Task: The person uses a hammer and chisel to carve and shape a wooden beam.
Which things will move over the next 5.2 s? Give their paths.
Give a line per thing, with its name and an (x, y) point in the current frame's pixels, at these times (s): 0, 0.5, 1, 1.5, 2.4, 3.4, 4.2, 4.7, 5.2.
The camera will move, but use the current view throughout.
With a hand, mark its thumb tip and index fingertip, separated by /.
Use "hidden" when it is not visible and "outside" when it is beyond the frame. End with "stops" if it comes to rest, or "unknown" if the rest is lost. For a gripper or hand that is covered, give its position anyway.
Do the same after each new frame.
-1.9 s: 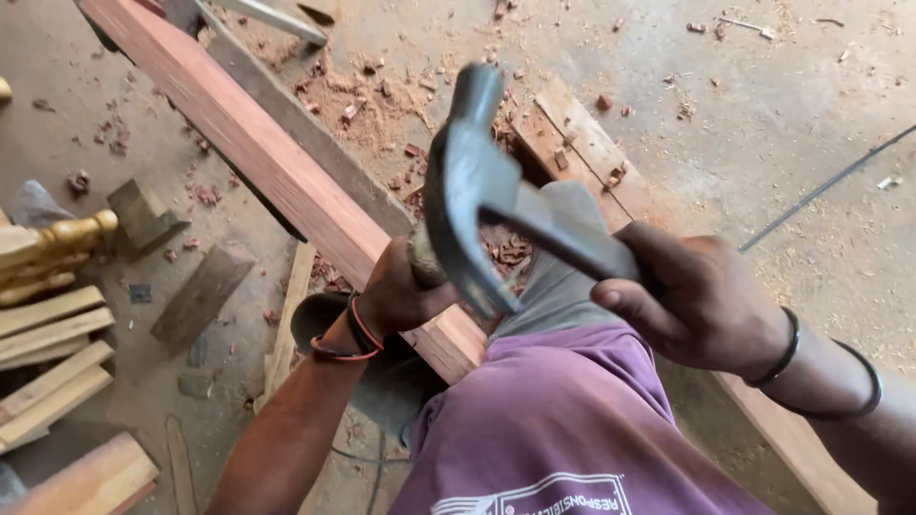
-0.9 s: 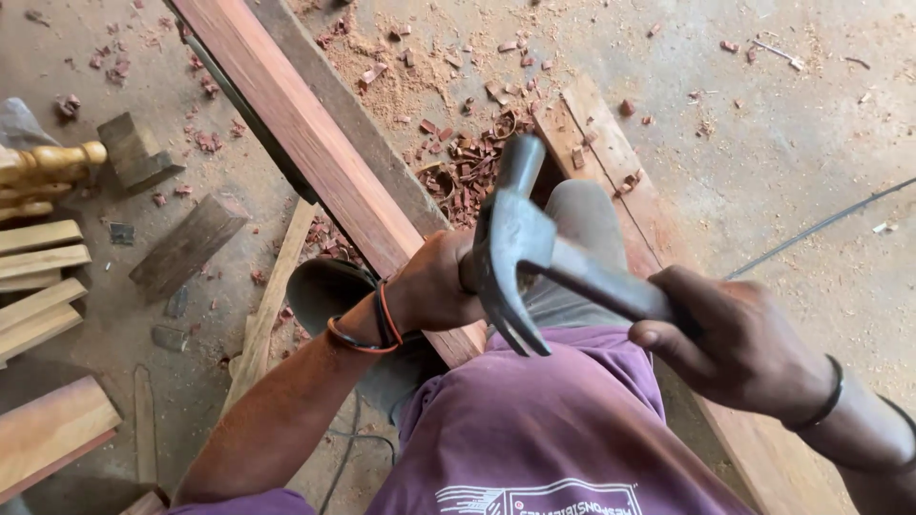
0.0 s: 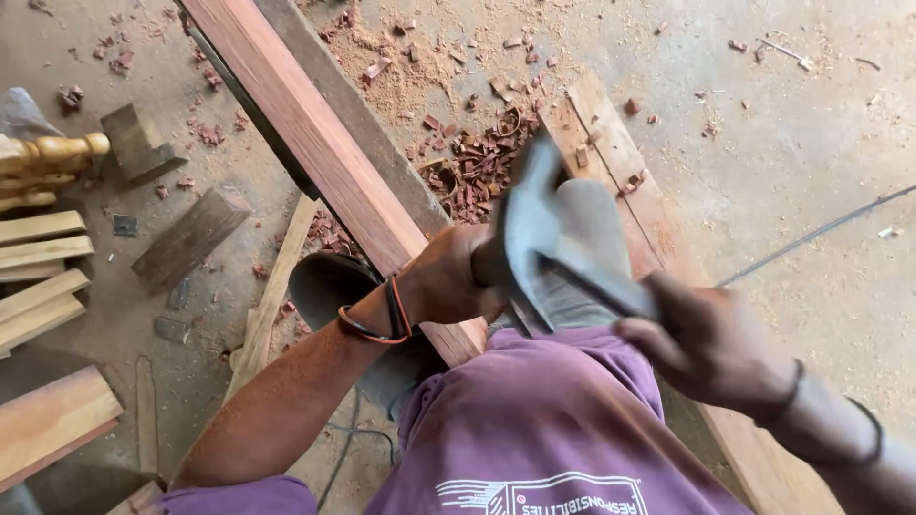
steel claw hammer: (558, 255) (563, 256) (555, 257) (840, 317) (571, 246) (559, 252) (649, 208) (567, 254) (487, 262)
wooden-handled chisel: (487, 263) (493, 262) (493, 265) (526, 253) (498, 267) (493, 262) (510, 269) (479, 281) (443, 271)
left hand: (513, 287)/(512, 264) (509, 284)/(509, 264) (508, 285)/(504, 268) (520, 286)/(515, 268) (512, 288)/(508, 268) (513, 290)/(512, 267) (498, 297)/(497, 274) (487, 311)/(492, 280) (465, 304)/(455, 296)
right hand: (644, 321)/(650, 301) (638, 323)/(647, 306) (633, 327)/(644, 322) (873, 361)/(773, 304) (642, 325)/(665, 326) (609, 329)/(635, 320) (659, 298)/(664, 308) (614, 322)/(628, 300) (574, 329)/(597, 299)

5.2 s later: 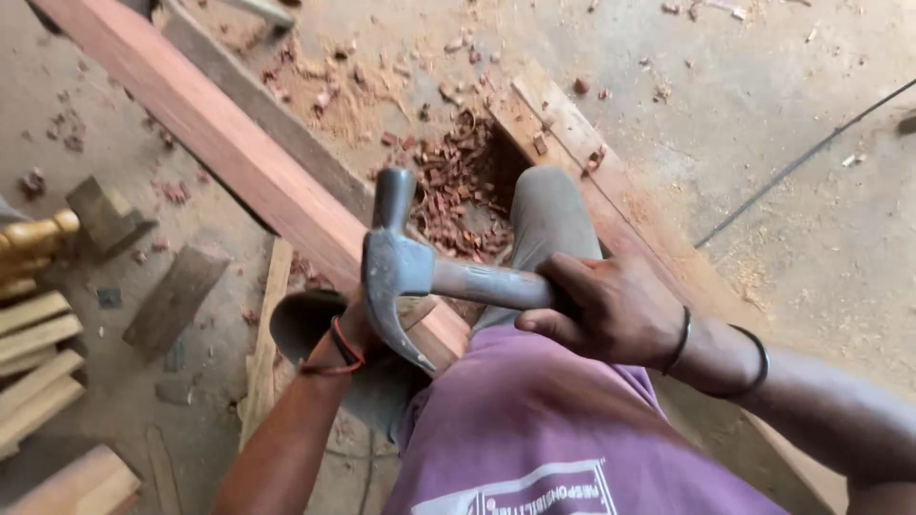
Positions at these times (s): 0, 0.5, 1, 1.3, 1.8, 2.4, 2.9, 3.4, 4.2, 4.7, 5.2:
steel claw hammer: (432, 275) (537, 237) (518, 247) (488, 274) (531, 246) (467, 282) (482, 264) (462, 264) (531, 206) (556, 226) (482, 271)
wooden-handled chisel: (390, 292) (321, 295) (384, 291) (362, 320) (421, 265) (425, 309) hidden hidden hidden (434, 270) hidden
left hand: (431, 314)/(421, 308) (396, 293)/(378, 284) (440, 306)/(427, 292) (439, 317)/(430, 307) (469, 295)/(474, 269) (464, 299)/(459, 284) (443, 300)/(427, 290) (427, 292)/(424, 288) (443, 294)/(454, 268) (468, 302)/(474, 274) (433, 303)/(433, 285)
right hand: (527, 326)/(548, 289) (570, 307)/(585, 276) (568, 314)/(577, 284) (604, 324)/(604, 278) (623, 311)/(620, 280) (562, 336)/(588, 306) (581, 330)/(595, 301) (553, 329)/(578, 304) (602, 304)/(595, 276) (607, 319)/(610, 290) (562, 338)/(575, 300)

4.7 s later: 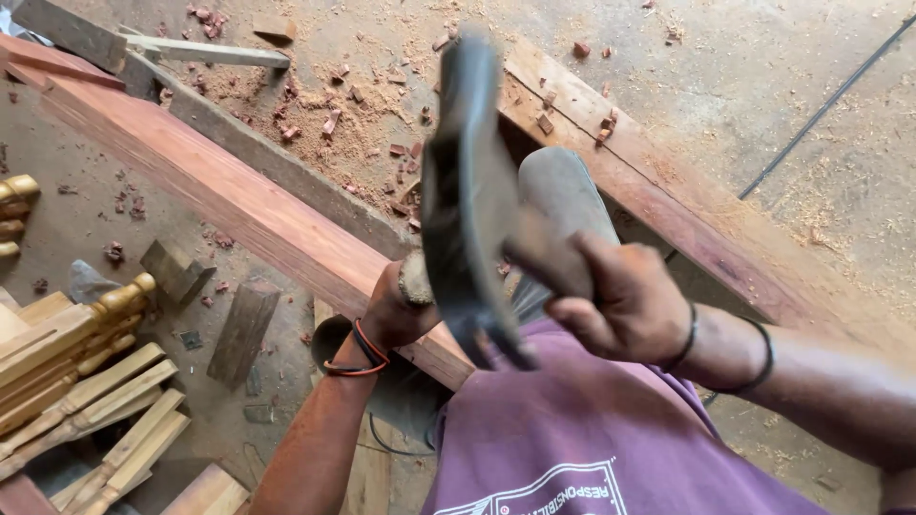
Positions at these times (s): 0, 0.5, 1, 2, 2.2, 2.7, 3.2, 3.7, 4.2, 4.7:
steel claw hammer: (490, 222) (432, 279) (412, 309) (418, 223) (463, 205) (469, 193) (496, 187) (465, 189) (452, 204) (469, 193)
wooden-handled chisel: (417, 280) hidden hidden (393, 259) (377, 250) (394, 252) (408, 239) (408, 244) (396, 256) (406, 243)
left hand: (456, 304)/(457, 277) (435, 309)/(431, 292) (426, 312)/(419, 301) (428, 259)/(417, 229) (428, 266)/(421, 240) (429, 273)/(420, 260) (428, 271)/(415, 263) stops
right hand: (552, 305)/(565, 272) (520, 330)/(535, 288) (509, 341)/(536, 306) (525, 293)/(540, 242) (548, 283)/(565, 240) (551, 278)/(573, 248) (567, 288)/(582, 251) (554, 285)/(578, 259) (552, 288)/(577, 268) (561, 280)/(587, 262)

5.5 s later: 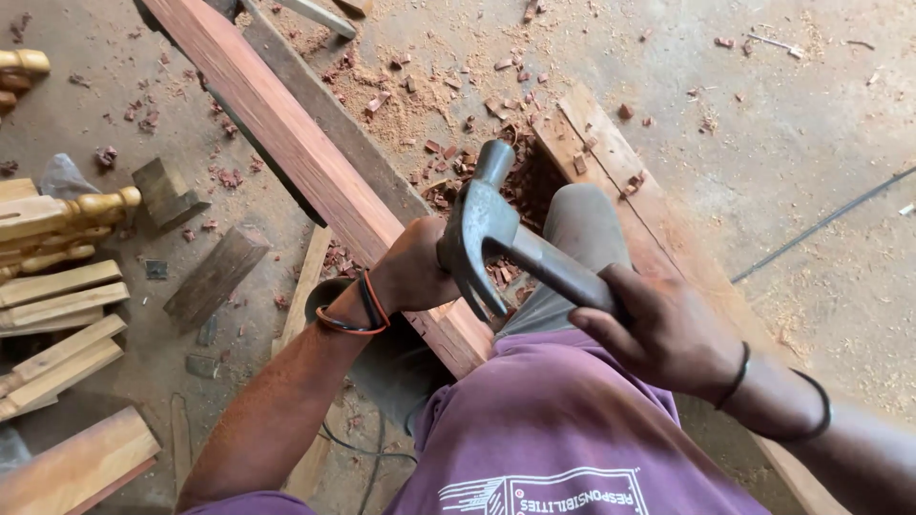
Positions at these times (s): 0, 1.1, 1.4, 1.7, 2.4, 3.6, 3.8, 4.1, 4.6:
steel claw hammer: (518, 243) (486, 262) (546, 194) (545, 208) (549, 208) (538, 190) (553, 186) (549, 191) (597, 181)
wooden-handled chisel: (444, 253) (463, 248) (469, 246) (461, 250) (460, 238) (447, 241) (466, 246) (474, 241) (488, 228)
right hand: (583, 325)/(610, 308) (565, 331)/(592, 310) (611, 299)/(637, 285) (611, 304)/(633, 287) (616, 308)/(639, 302) (604, 297)/(632, 286) (612, 290)/(638, 289) (610, 289)/(634, 291) (639, 289)/(654, 285)

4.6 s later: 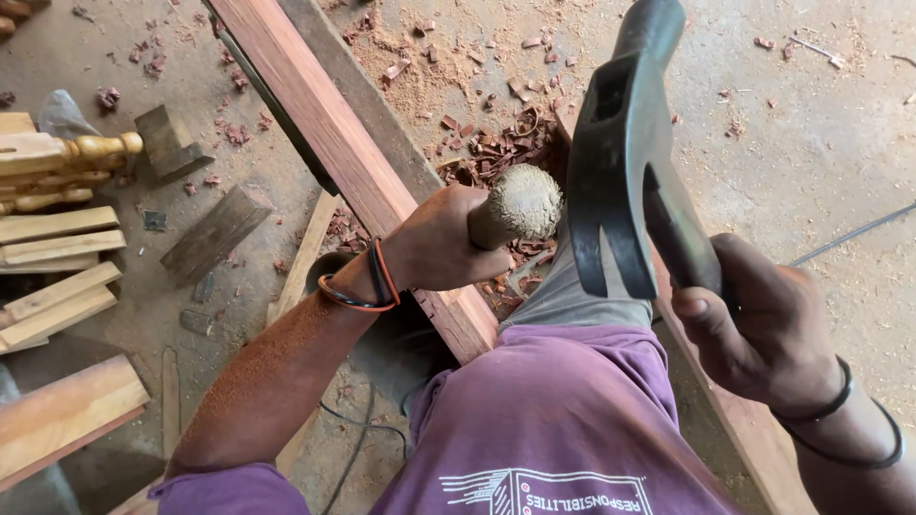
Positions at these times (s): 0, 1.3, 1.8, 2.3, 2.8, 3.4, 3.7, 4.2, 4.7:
steel claw hammer: (641, 172) (561, 194) (531, 222) (657, 229) (594, 263) (612, 258) (655, 213) (720, 258) (720, 248)
wooden-handled chisel: (512, 210) (476, 228) (461, 240) (350, 193) (511, 221) (520, 246) (515, 253) (525, 261) (523, 263)
left hand: (501, 255)/(491, 236) (492, 262)/(482, 244) (494, 261)/(491, 245) (457, 245)/(438, 219) (516, 267)/(532, 219) (516, 287)/(526, 252) (517, 294)/(525, 264) (520, 295)/(527, 269) (515, 296)/(518, 275)
right hand: (674, 292)/(686, 288) (633, 300)/(658, 294) (606, 308)/(631, 287) (664, 293)/(689, 302) (616, 312)/(634, 308) (619, 308)/(648, 320) (668, 289)/(696, 276) (659, 310)/(686, 284) (666, 310)/(682, 290)

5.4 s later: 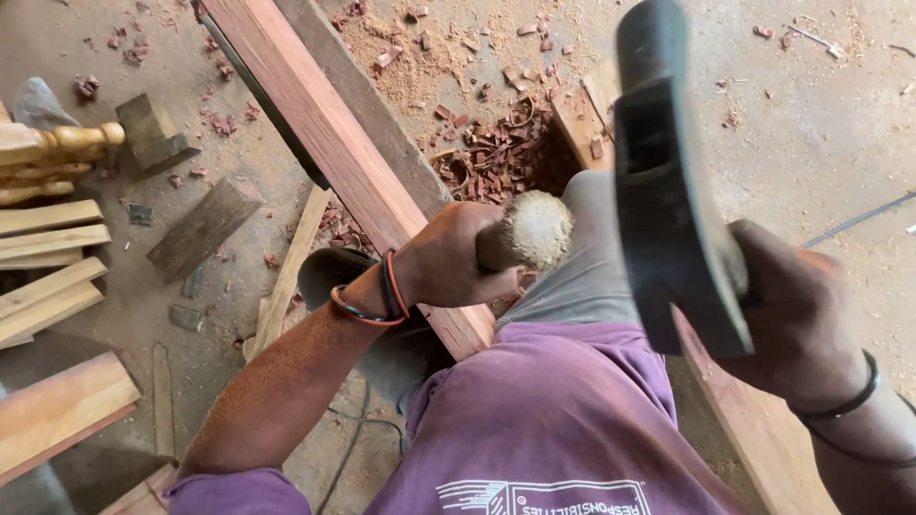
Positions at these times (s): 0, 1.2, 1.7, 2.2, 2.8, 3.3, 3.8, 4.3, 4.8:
steel claw hammer: (680, 200) (545, 228) (528, 226) (531, 214) (525, 244) (594, 221) (635, 235) (623, 235) (573, 227)
wooden-handled chisel: (524, 235) (473, 256) (433, 244) (451, 243) (465, 243) (508, 237) (490, 233) (481, 233) (399, 226)
left hand: (516, 274)/(516, 253) (501, 284)/(507, 256) (465, 270)/(458, 263) (481, 273)/(498, 242) (499, 271)/(508, 244) (505, 270)/(504, 249) (489, 264)/(494, 248) (481, 265)/(486, 249) (459, 246)/(454, 236)
right hand: (687, 290)/(703, 261) (598, 300)/(627, 289) (575, 293)/(605, 289) (585, 293)/(612, 283) (587, 307)/(616, 302) (624, 303)/(637, 284) (621, 314)/(625, 287) (599, 313)/(607, 284) (585, 290)/(609, 290)

